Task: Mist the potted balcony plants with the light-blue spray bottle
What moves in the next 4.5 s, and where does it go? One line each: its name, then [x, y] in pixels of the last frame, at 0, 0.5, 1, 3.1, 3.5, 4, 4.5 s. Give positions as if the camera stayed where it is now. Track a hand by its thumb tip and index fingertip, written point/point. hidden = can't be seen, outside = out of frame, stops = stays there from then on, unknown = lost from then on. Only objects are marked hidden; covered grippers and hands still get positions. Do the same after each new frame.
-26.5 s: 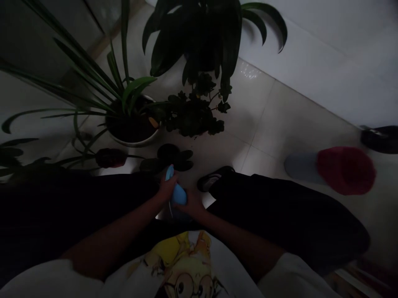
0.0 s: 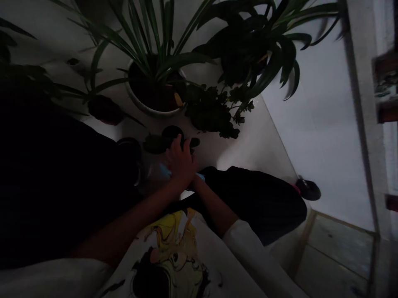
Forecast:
light-blue spray bottle: hidden [205, 187] [202, 184] [195, 178] [199, 178] [198, 169] [195, 166]
left hand: [191, 153]/[188, 138] [185, 153]/[190, 141] [186, 160]/[189, 145] unknown

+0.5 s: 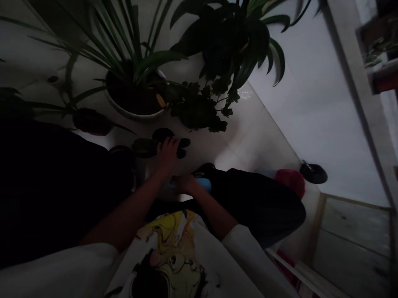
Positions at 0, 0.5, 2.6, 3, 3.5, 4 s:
light-blue spray bottle: [200, 185] [197, 182] [190, 177] [194, 177] [190, 167] [185, 164]
left hand: [174, 153]/[179, 141] [179, 160]/[179, 145] unknown
right hand: [174, 193]/[173, 181] [188, 180]/[187, 172] [183, 175]/[181, 166] [187, 168]/[187, 160] [186, 162]/[182, 150] [183, 156]/[180, 145]

